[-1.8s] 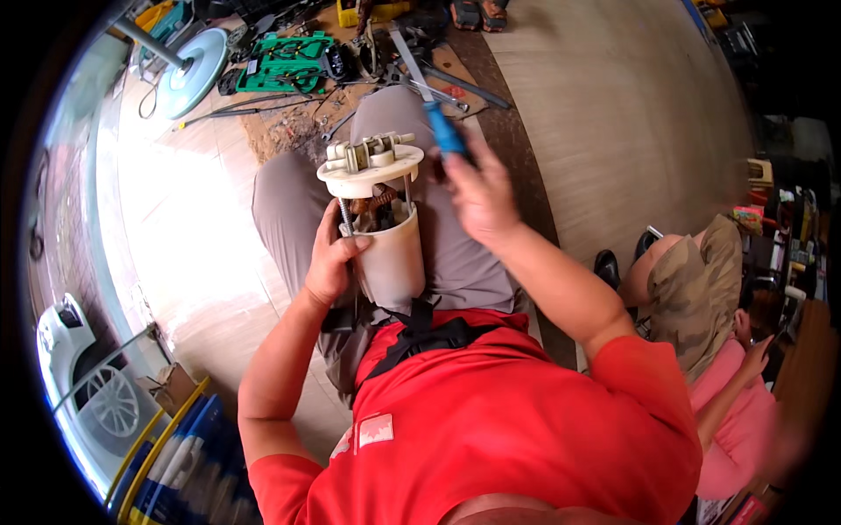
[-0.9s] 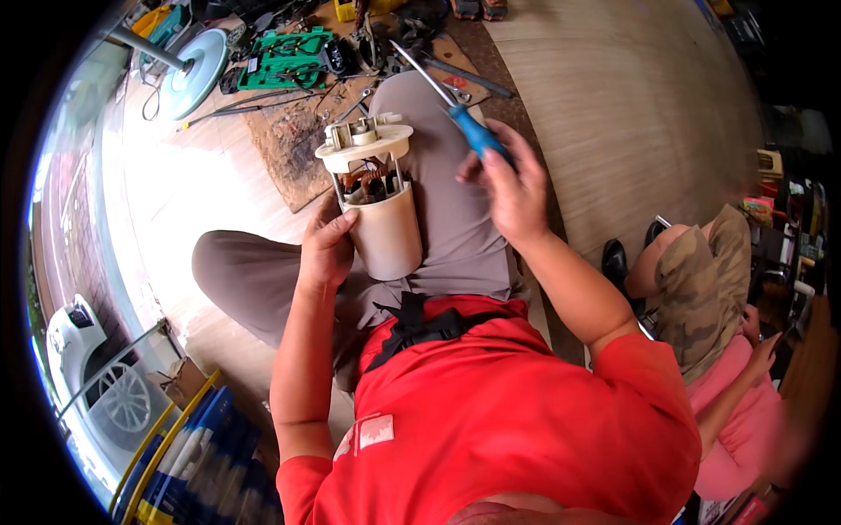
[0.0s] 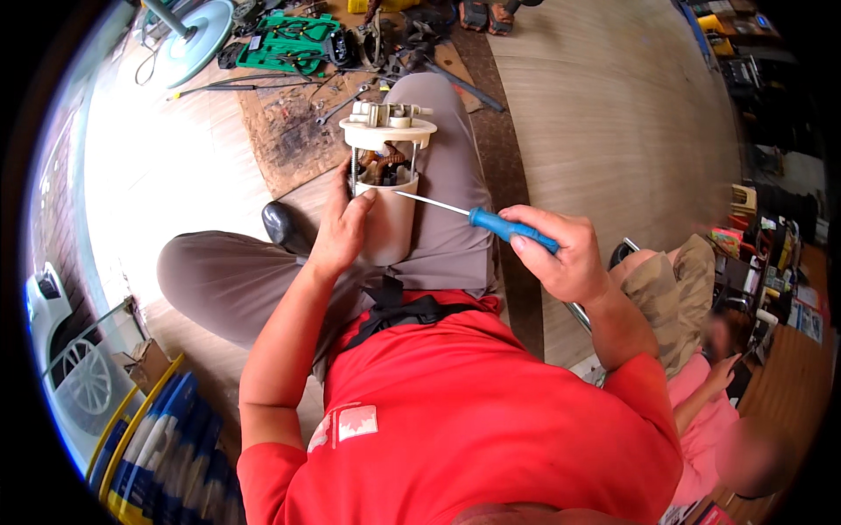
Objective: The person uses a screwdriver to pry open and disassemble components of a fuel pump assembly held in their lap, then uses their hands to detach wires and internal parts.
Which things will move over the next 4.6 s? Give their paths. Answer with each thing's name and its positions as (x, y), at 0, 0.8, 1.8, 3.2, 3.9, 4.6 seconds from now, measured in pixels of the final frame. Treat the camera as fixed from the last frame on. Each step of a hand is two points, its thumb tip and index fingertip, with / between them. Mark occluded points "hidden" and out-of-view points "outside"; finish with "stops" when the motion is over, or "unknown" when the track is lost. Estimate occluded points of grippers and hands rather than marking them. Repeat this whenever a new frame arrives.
white plastic fuel pump assembly: (388, 184) (399, 182) (402, 180) (386, 172) (381, 170) (370, 173)
blue-handled screwdriver: (477, 217) (447, 204) (492, 228) (470, 214) (476, 200) (482, 194)
left hand: (367, 192)/(351, 157) (389, 198)/(361, 161) (397, 193)/(366, 163) (386, 182)/(354, 159) (375, 179)/(355, 158) (366, 180)/(353, 157)
right hand: (518, 237)/(508, 214) (482, 242)/(480, 211) (521, 262)/(509, 224) (499, 252)/(481, 217) (503, 231)/(488, 195) (504, 218)/(491, 197)

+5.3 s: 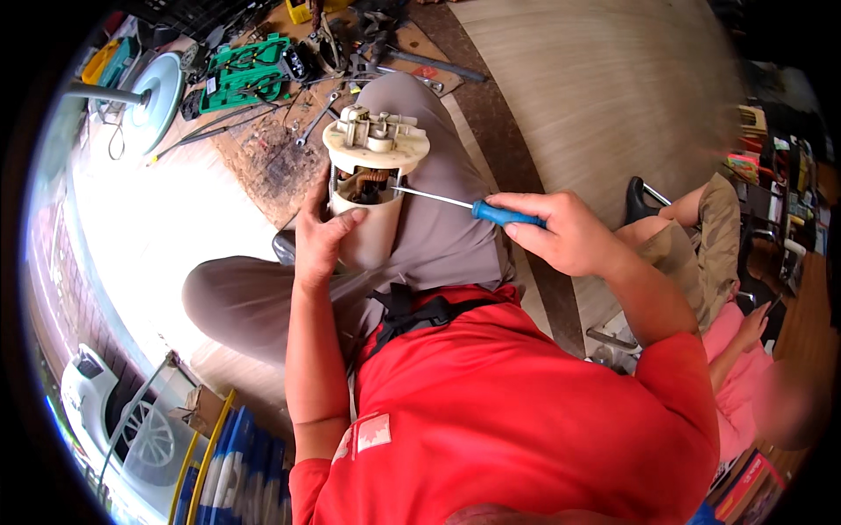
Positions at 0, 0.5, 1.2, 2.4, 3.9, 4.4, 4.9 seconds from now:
white plastic fuel pump assembly: (368, 192) (359, 197) (360, 195) (337, 199) stops
blue-handled screwdriver: (478, 209) (455, 229) (451, 238) (423, 238) (453, 179) (446, 218) (440, 236)
left hand: (361, 212)/(338, 168) (352, 215)/(327, 191) (359, 213)/(324, 192) (336, 212)/(319, 195) (352, 220)/(323, 194) stops
right hand: (509, 230)/(491, 204) (491, 251)/(470, 222) (487, 265)/(468, 231) (454, 261)/(438, 231) (472, 189)/(459, 175) (483, 230)/(462, 208) (469, 261)/(453, 230)

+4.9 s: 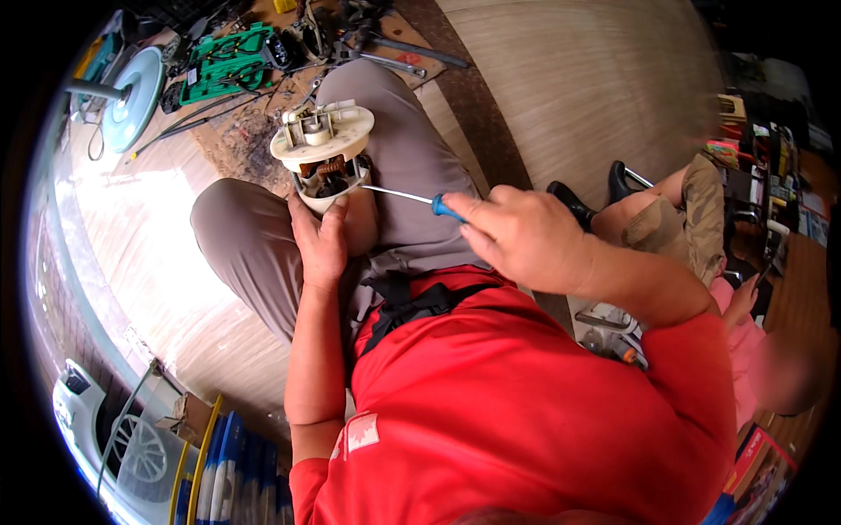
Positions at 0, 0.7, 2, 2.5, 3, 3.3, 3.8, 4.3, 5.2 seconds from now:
white plastic fuel pump assembly: (331, 179) (320, 178) (317, 177) (319, 177) (310, 177) (323, 176) (330, 176) stops
blue-handled screwdriver: (439, 205) (420, 200) (437, 197) (438, 197) (425, 177) (456, 162) (443, 169) (452, 168) (441, 172)
left hand: (340, 196)/(303, 175) (340, 189)/(297, 177) (316, 190)/(303, 172) (319, 188)/(304, 173) (318, 188)/(300, 176) (330, 190)/(304, 175) (342, 189)/(309, 172) (370, 202)/(311, 172) (371, 199)/(313, 171)
right hand: (470, 230)/(453, 199) (457, 226)/(433, 203) (463, 210)/(447, 194) (466, 221)/(447, 189) (462, 195)/(438, 171) (492, 173)/(466, 154) (482, 177)/(458, 161) (485, 178)/(465, 162) (481, 184)/(459, 164)

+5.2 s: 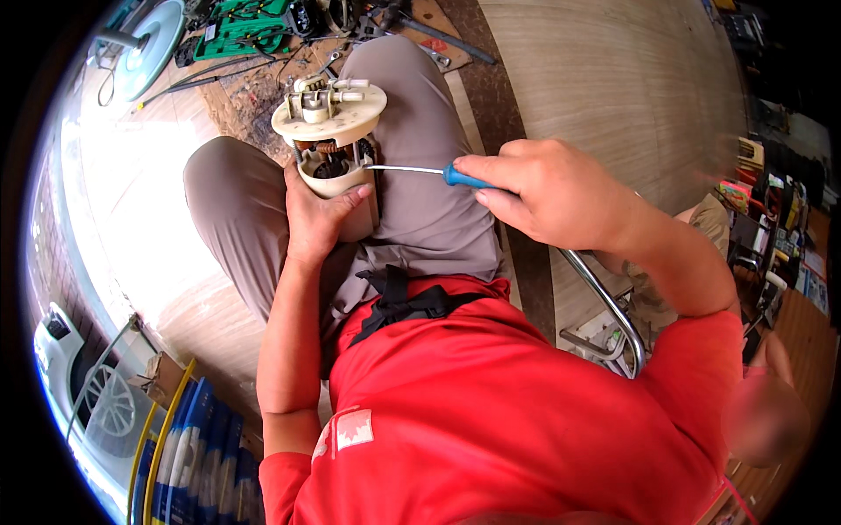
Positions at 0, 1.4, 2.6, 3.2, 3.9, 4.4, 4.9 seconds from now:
white plastic fuel pump assembly: (335, 157) (342, 161) (326, 162) (317, 160) (319, 153) stops
blue-handled screwdriver: (451, 175) (430, 117) (429, 172) (418, 196) (412, 186) (410, 199) (418, 180)
left hand: (371, 189)/(315, 149) (377, 194)/(309, 149) (360, 188)/(310, 154) (353, 178)/(312, 155) (357, 171)/(309, 157) (351, 166)/(305, 153) (356, 164)/(306, 153)
right hand: (492, 195)/(472, 169) (449, 104)/(446, 107) (461, 188)/(448, 170) (443, 225)/(429, 191) (439, 210)/(425, 176) (427, 221)/(422, 192) (441, 203)/(430, 174)

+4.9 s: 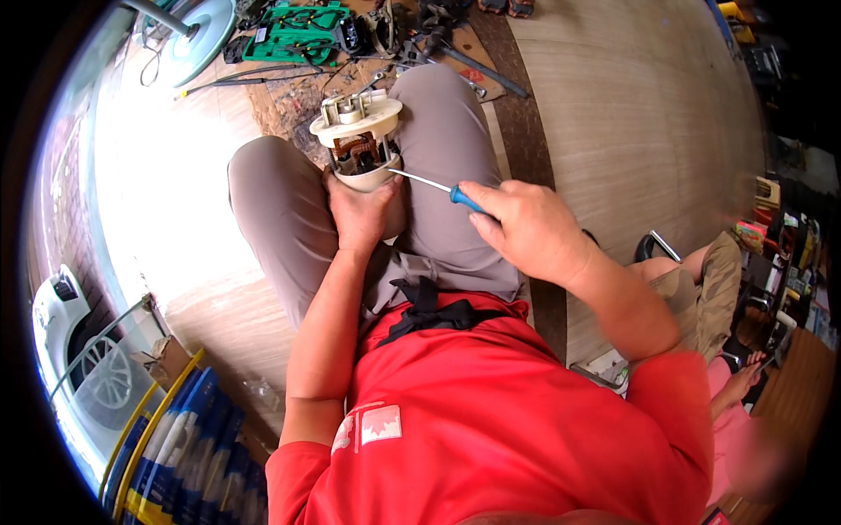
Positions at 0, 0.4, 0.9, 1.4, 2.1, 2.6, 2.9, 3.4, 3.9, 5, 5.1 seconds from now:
white plastic fuel pump assembly: (364, 159) (363, 158) (366, 162) (366, 163) (368, 157) (371, 154) (372, 152) (374, 151) stops
blue-handled screwdriver: (456, 194) (450, 205) (451, 210) (479, 189) (482, 175) (490, 175) (492, 175) (494, 175) (483, 177) (493, 172) (492, 174)
left hand: (396, 177)/(349, 161) (391, 175)/(351, 158) (370, 172)/(351, 153) (364, 171)/(351, 152) (365, 167)/(344, 140) (365, 170)/(339, 135) (365, 170)/(340, 136) (368, 169)/(346, 131) (369, 161)/(355, 130) stops
right hand: (475, 217)/(467, 190) (463, 225)/(458, 201) (467, 236)/(463, 207) (499, 209)/(492, 181) (505, 197)/(494, 170) (517, 200)/(504, 173) (517, 200)/(505, 167) (520, 197)/(509, 174) (502, 200)/(494, 171) (518, 191)/(502, 164) (516, 193)/(501, 168)

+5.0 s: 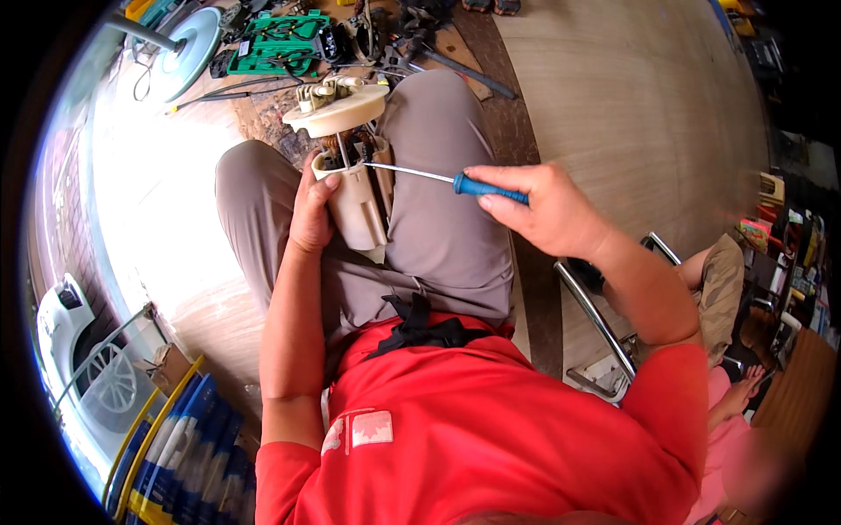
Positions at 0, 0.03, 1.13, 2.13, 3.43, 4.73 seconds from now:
blue-handled screwdriver: (460, 184) (459, 186) (484, 197) (786, 366) (489, 217) (457, 223)
left hand: (331, 176)/(333, 142) (331, 175)/(333, 142) (324, 173)/(333, 142) (350, 187)/(338, 146) (347, 221)/(331, 160) (361, 215)/(332, 160)
right hand: (486, 203)/(470, 175) (484, 206)/(469, 179) (501, 222)/(495, 196) (751, 366)/(758, 399) (522, 245)/(502, 206) (480, 257)/(467, 213)

